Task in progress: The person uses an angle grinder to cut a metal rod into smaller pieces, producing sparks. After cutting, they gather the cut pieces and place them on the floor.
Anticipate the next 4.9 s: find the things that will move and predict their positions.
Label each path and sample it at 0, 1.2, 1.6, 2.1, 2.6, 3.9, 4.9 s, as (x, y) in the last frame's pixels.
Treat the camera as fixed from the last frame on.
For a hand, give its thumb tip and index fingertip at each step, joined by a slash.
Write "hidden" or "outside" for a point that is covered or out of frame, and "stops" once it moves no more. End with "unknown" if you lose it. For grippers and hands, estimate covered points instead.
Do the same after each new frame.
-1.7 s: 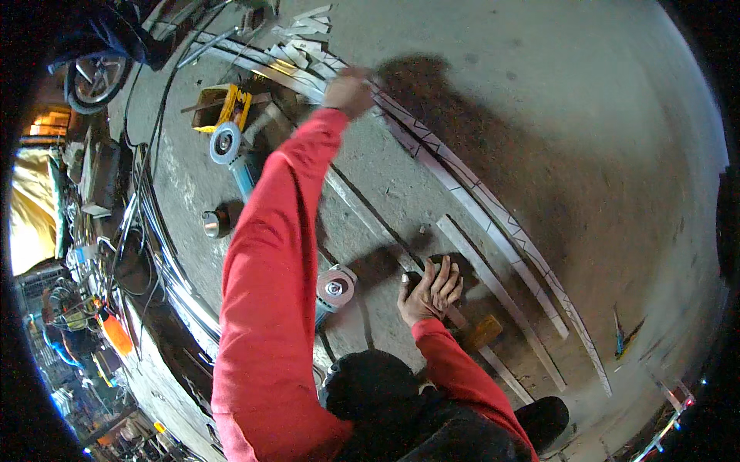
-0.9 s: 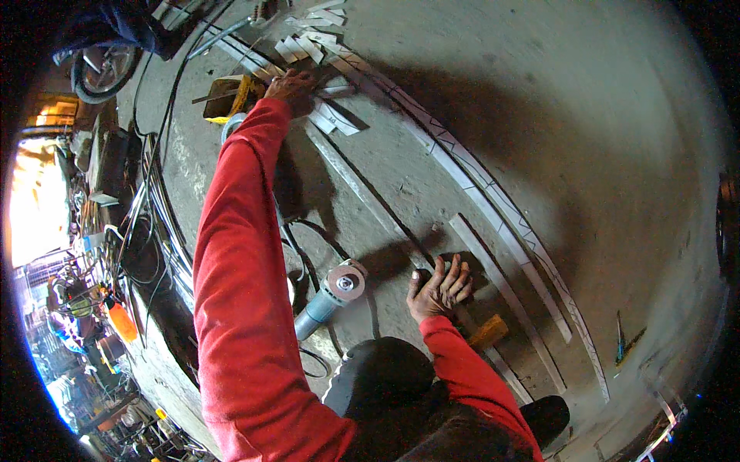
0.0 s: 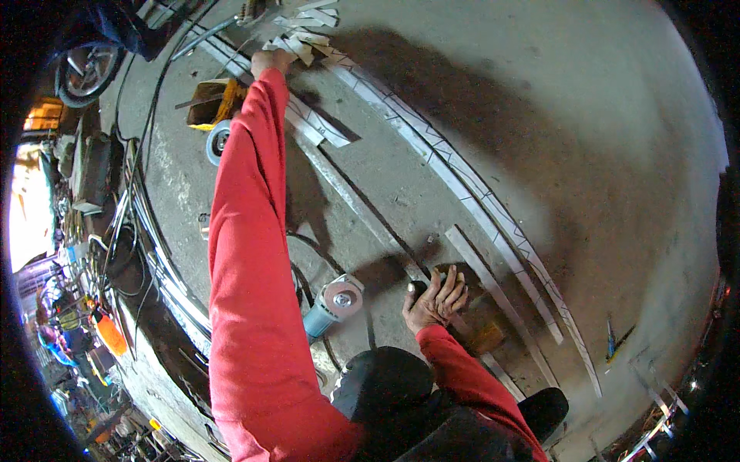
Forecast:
bunch of short cut metal pieces: (296, 44) (300, 30) (303, 27) (299, 25) (292, 62) (309, 25) (308, 15)
left hand: (287, 53)/(275, 61) (295, 53)/(287, 55) (300, 44)/(291, 48) (295, 43)/(289, 43) (292, 58)/(281, 58) (307, 42)/(305, 29) (298, 35)/(293, 28)

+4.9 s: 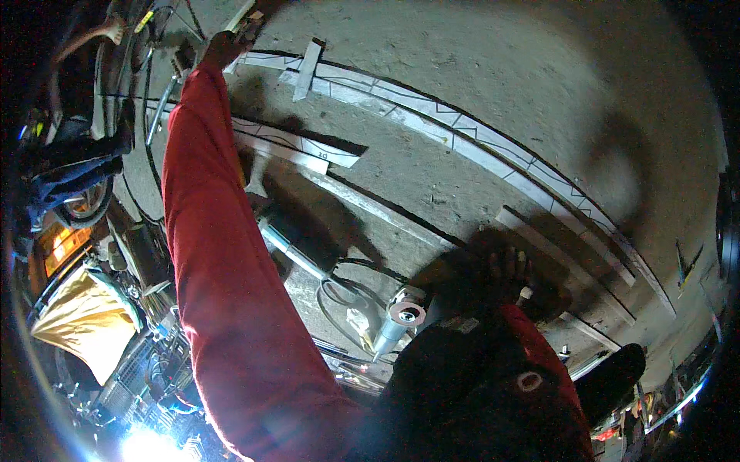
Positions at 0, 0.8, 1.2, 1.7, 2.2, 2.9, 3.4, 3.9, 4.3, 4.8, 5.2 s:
bunch of short cut metal pieces: (240, 28) (244, 12) (247, 16) (304, 59) (437, 110) (471, 351) (494, 305) (489, 311) (453, 314) (483, 297) (467, 286)
left hand: (248, 47)/(238, 42) (247, 20)/(232, 14) (250, 28)/(236, 24) (320, 73)/(295, 74) (428, 97)/(433, 89) (487, 330)/(465, 322) (492, 301)/(483, 281) (479, 301)/(493, 288) (466, 300)/(451, 287) (483, 283)/(475, 273) (473, 275)/(461, 261)
right hand: (482, 264)/(491, 252) (486, 269)/(492, 258) (491, 273)/(492, 255) (489, 257)/(488, 246) (462, 259)/(481, 237) (617, 414)/(628, 403) outside outside/(569, 457) outside/(559, 460) outside/(566, 458) outside

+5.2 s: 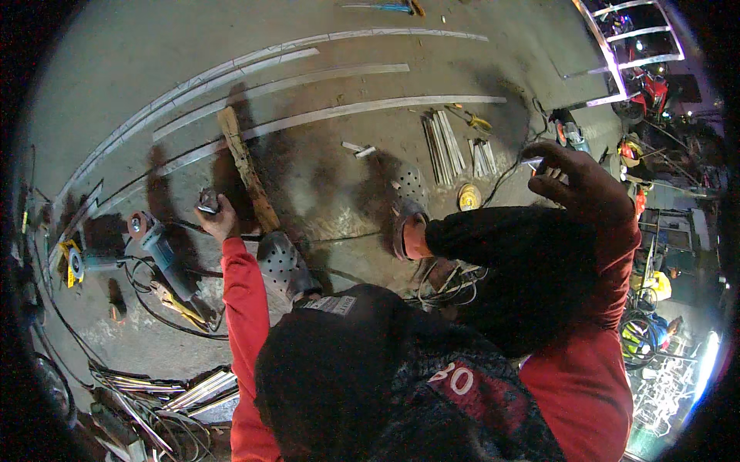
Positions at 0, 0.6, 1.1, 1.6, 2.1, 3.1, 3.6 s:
bunch of short cut metal pieces: (208, 202) (381, 167) (407, 149) (414, 154) stops
long flat metal strip: (185, 98) (185, 98) (185, 98) (185, 98) (180, 100) (241, 132) (293, 151)
left hand: (218, 198)/(202, 198) (384, 187)/(367, 157) (322, 195)/(302, 181) (294, 214)/(284, 219) (312, 240)/(310, 233) (322, 273)/(318, 253) (310, 270)/(308, 252)
right hand: (533, 184)/(525, 157) (373, 159)/(355, 169) (393, 164)/(411, 138) (392, 111)/(397, 106) (302, 63)/(300, 60) (368, 88)/(376, 92) (447, 108)/(455, 112)

